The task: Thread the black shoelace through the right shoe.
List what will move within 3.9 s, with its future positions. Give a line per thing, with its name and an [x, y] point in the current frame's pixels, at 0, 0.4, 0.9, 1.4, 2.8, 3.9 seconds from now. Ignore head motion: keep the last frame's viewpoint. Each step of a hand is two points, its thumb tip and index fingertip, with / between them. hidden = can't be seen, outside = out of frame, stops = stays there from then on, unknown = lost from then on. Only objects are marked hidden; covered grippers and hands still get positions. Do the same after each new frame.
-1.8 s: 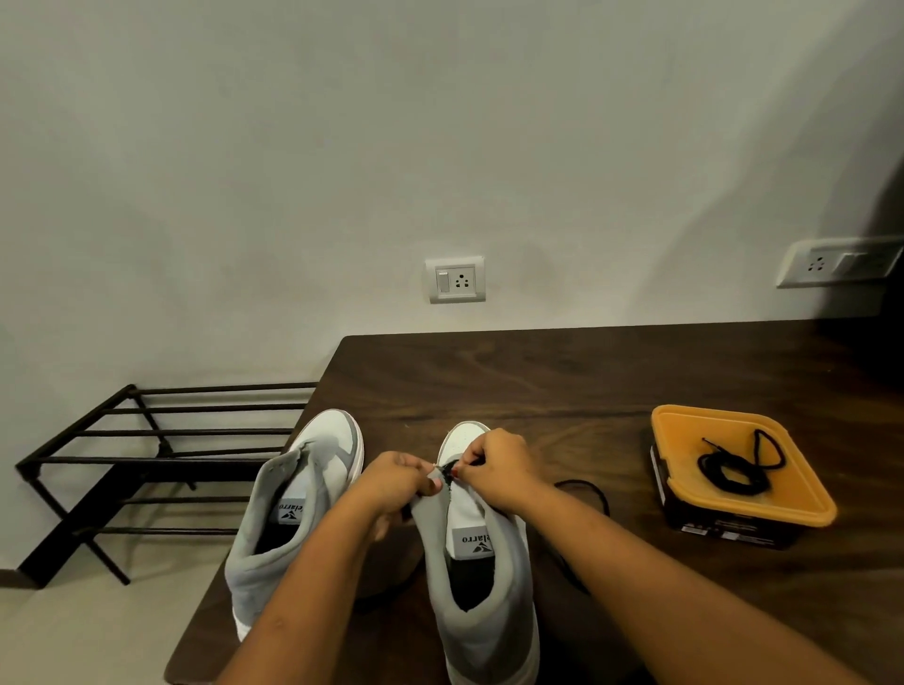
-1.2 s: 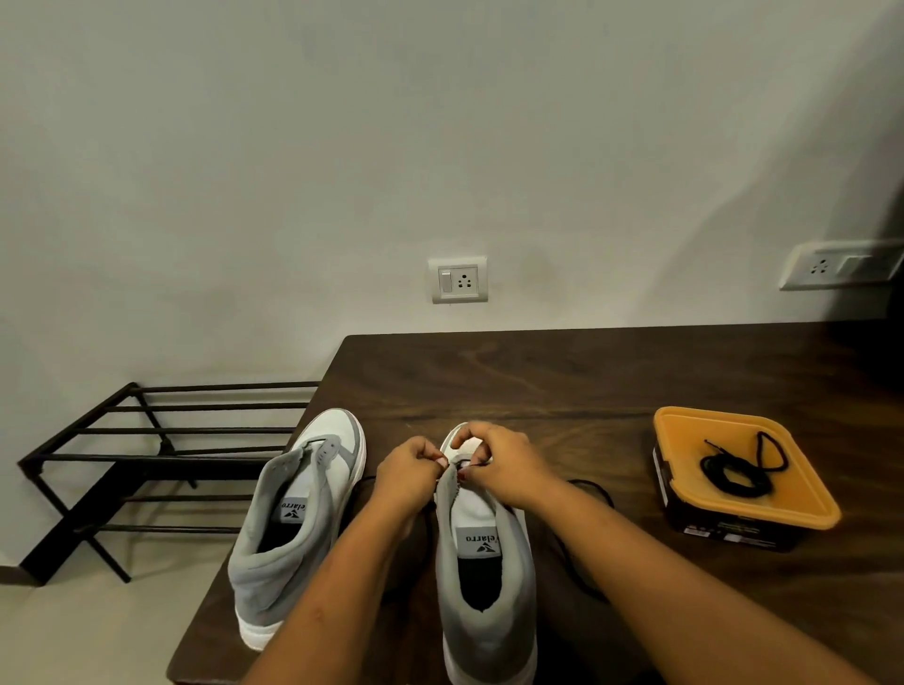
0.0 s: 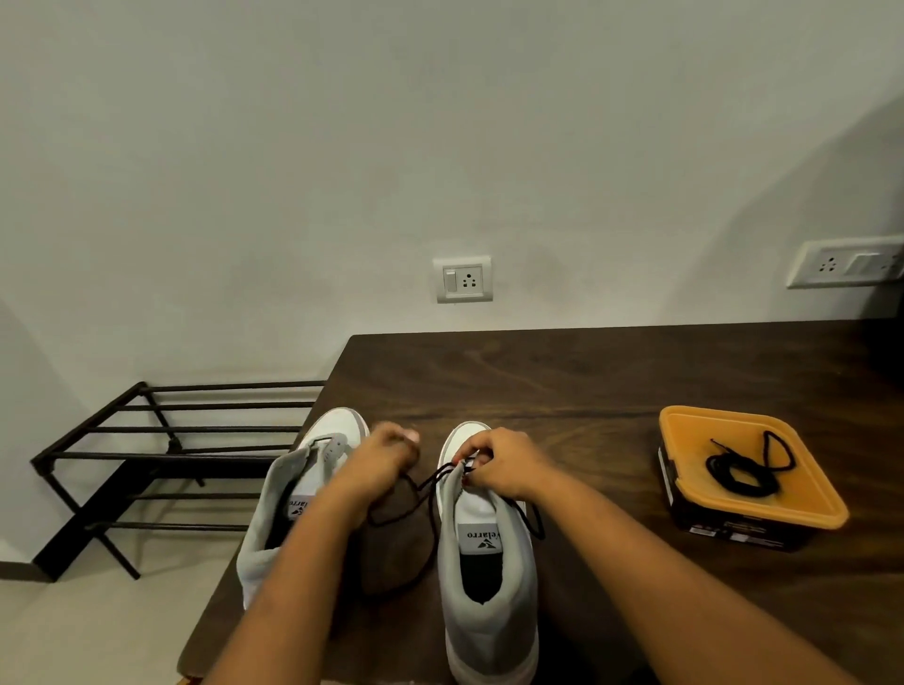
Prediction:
black shoelace: [422, 487] [429, 464] [411, 484] [442, 474] [425, 460] [478, 468]
left hand: [411, 434]/[414, 447] [402, 402]/[412, 405] [357, 436]/[360, 449] [439, 479]/[433, 500] [350, 442]/[378, 401] [474, 457]/[472, 458]
right hand: [465, 477]/[448, 466] [476, 475]/[450, 464] [481, 473]/[455, 461] [515, 459]/[484, 457] [488, 367]/[494, 387] [483, 504]/[486, 491]

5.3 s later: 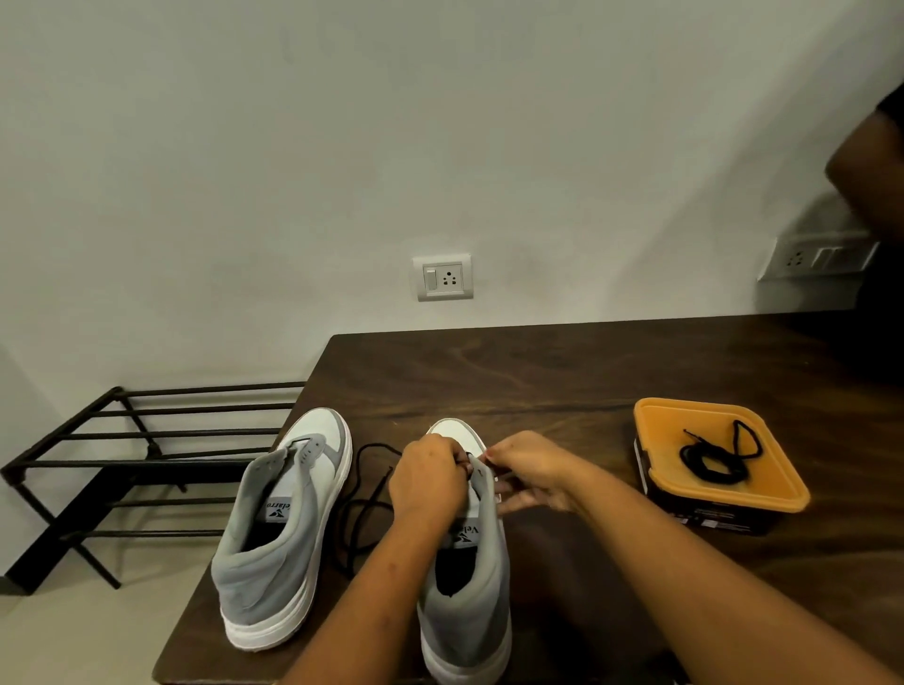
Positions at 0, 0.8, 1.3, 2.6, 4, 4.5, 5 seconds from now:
black shoelace: [367, 497] [483, 462] [477, 456] [455, 462] [446, 461] [436, 468] [410, 506]
left hand: [457, 456]/[464, 462] [448, 457]/[424, 445] [442, 466]/[423, 450] [412, 472]/[439, 465] [429, 486]/[437, 470] [431, 484]/[440, 472] [419, 470]/[439, 474]
right hand: [483, 461]/[468, 472] [524, 360]/[521, 352] [529, 368]/[513, 374] [477, 470]/[452, 451] [464, 453]/[456, 461] [449, 456]/[444, 470] [441, 457]/[436, 463]

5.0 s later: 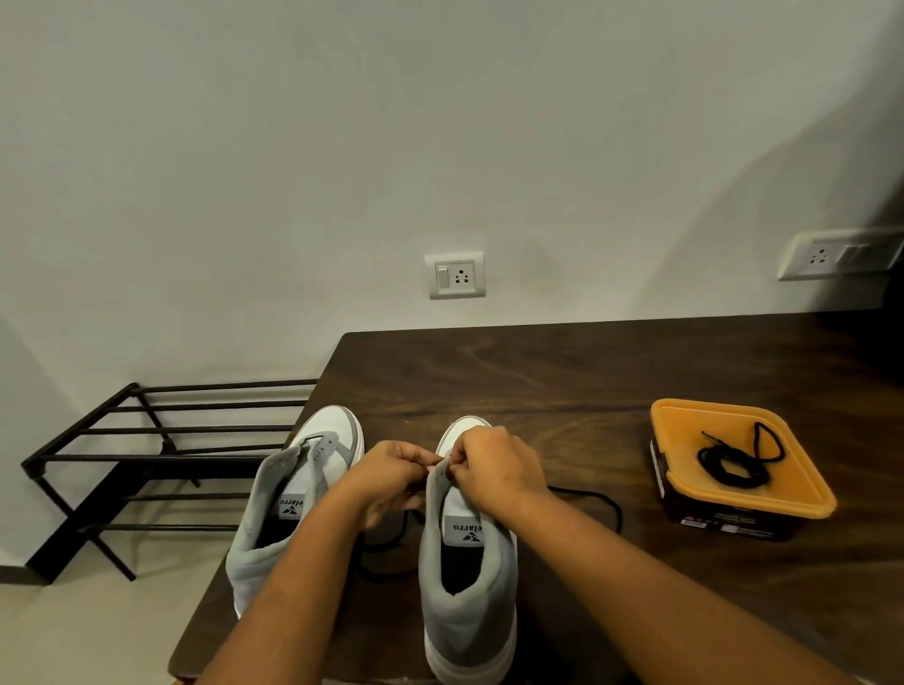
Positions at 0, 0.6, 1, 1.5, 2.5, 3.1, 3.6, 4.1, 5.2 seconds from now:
black shoelace: [424, 506] [421, 466] [415, 509] [412, 486] [412, 522] [407, 511] [394, 497] [429, 476] [452, 461]
left hand: [433, 469]/[453, 473] [302, 399]/[302, 394] [451, 459]/[434, 479] [408, 412]/[410, 428] [430, 484]/[426, 500] [423, 464]/[426, 491] [412, 397]/[435, 390] [401, 351]/[391, 315] [461, 366]/[472, 366]
right hand: [455, 456]/[450, 463] [452, 472]/[445, 463] [455, 469]/[444, 472] [466, 469]/[447, 471] [475, 469]/[447, 475] [484, 465]/[449, 473] [414, 475]/[387, 462] [413, 418]/[410, 432] [446, 400]/[438, 395]

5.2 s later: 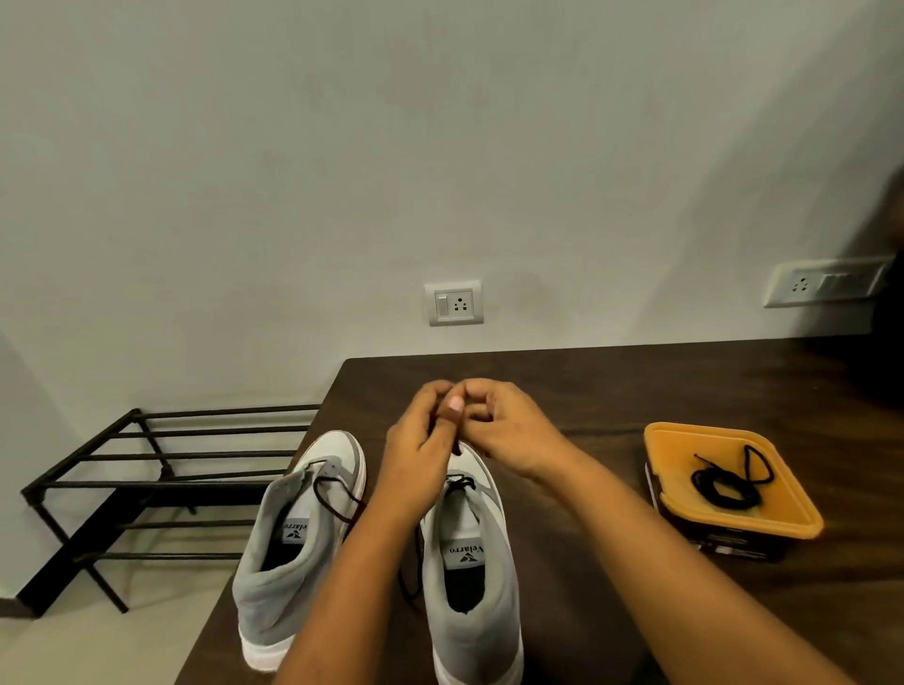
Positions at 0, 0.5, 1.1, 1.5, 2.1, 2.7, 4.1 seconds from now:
black shoelace: [453, 483] [450, 483] [464, 485] [349, 515] [360, 515] [490, 478] [487, 491]
left hand: [462, 393]/[472, 393] [431, 468]/[443, 476] [457, 476]/[462, 475] [468, 475]/[468, 476] [462, 477]/[466, 474] [462, 478]/[465, 471] [443, 487]/[431, 469]
right hand: [447, 425]/[440, 420] [454, 511]/[470, 497] [497, 510]/[471, 500] [496, 511]/[475, 502] [482, 488]/[470, 497] [565, 431]/[549, 422] [500, 467]/[503, 441]

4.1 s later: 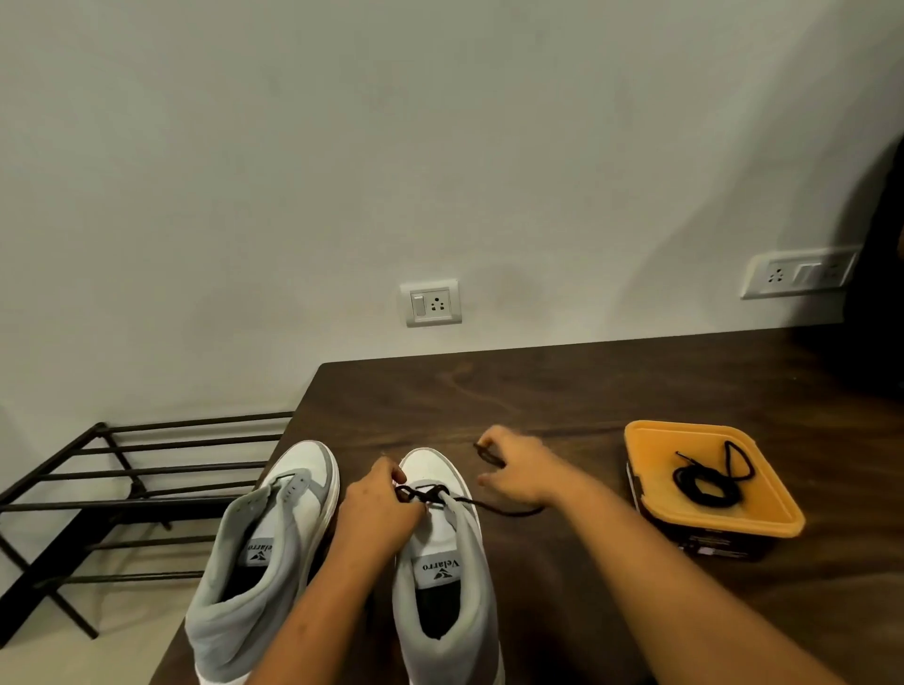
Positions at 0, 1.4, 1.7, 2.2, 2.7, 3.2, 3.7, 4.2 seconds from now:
grey and white sneaker: [444, 572] [443, 573] [425, 561] [430, 567] [424, 569] stops
black shoelace: [463, 500] [504, 511] [504, 521] stops
left hand: [417, 498]/[403, 480] [420, 505]/[416, 514] [413, 484]/[420, 484] [453, 498]/[442, 509] [450, 506]/[442, 501] [406, 478]/[416, 481] [414, 479]/[427, 476] [449, 504]/[428, 485]
right hand: [476, 475]/[480, 447] [511, 447]/[498, 451] [472, 465]/[490, 491] [477, 474]/[475, 480] [471, 483]/[465, 486] [462, 478]/[450, 484] [487, 475]/[474, 471] [470, 487]/[456, 488]

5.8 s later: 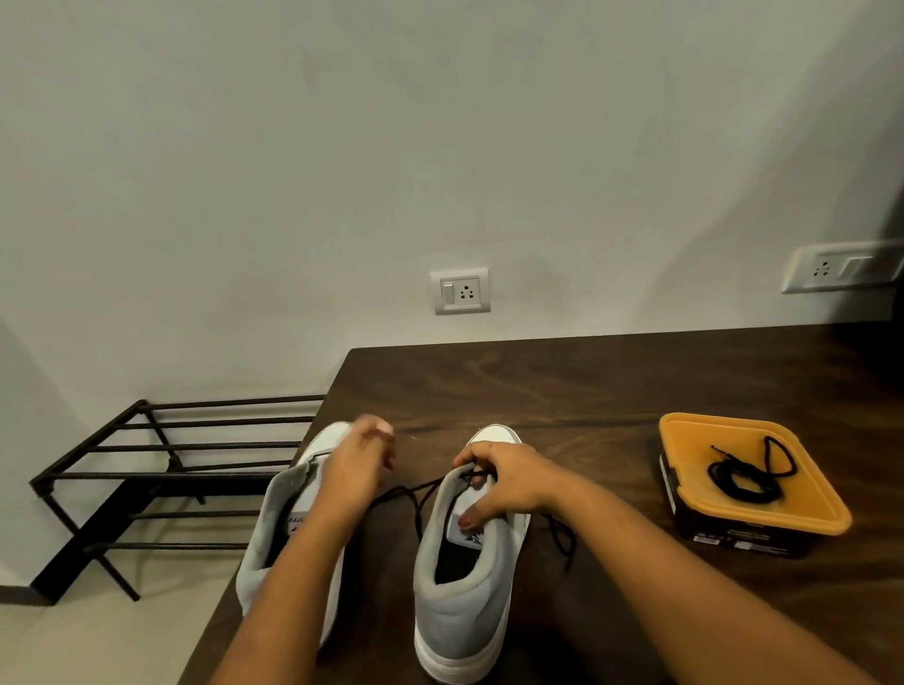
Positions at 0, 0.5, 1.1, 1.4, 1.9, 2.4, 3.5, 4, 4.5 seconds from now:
grey and white sneaker: [466, 552] [466, 551] [466, 550] [465, 545] [467, 544] [477, 544] [493, 541] stops
black shoelace: [421, 489] [440, 459] [474, 470] [441, 461] [431, 489] [425, 503] [446, 487] [490, 455] [496, 461]
left hand: [382, 429]/[395, 437] [373, 400]/[390, 403] [449, 470]/[453, 483] [414, 434]/[425, 449] [411, 449]/[413, 475] [428, 459]/[433, 473] [409, 442]/[363, 398] [482, 445]/[496, 436] [488, 455]/[491, 452]
right hand: [458, 520]/[447, 464] [478, 525]/[460, 456] [471, 522]/[464, 454] [469, 519]/[463, 454] [470, 517]/[471, 460] [489, 513]/[479, 455] [493, 430]/[493, 442] [493, 447]/[503, 456] [530, 488]/[504, 476]

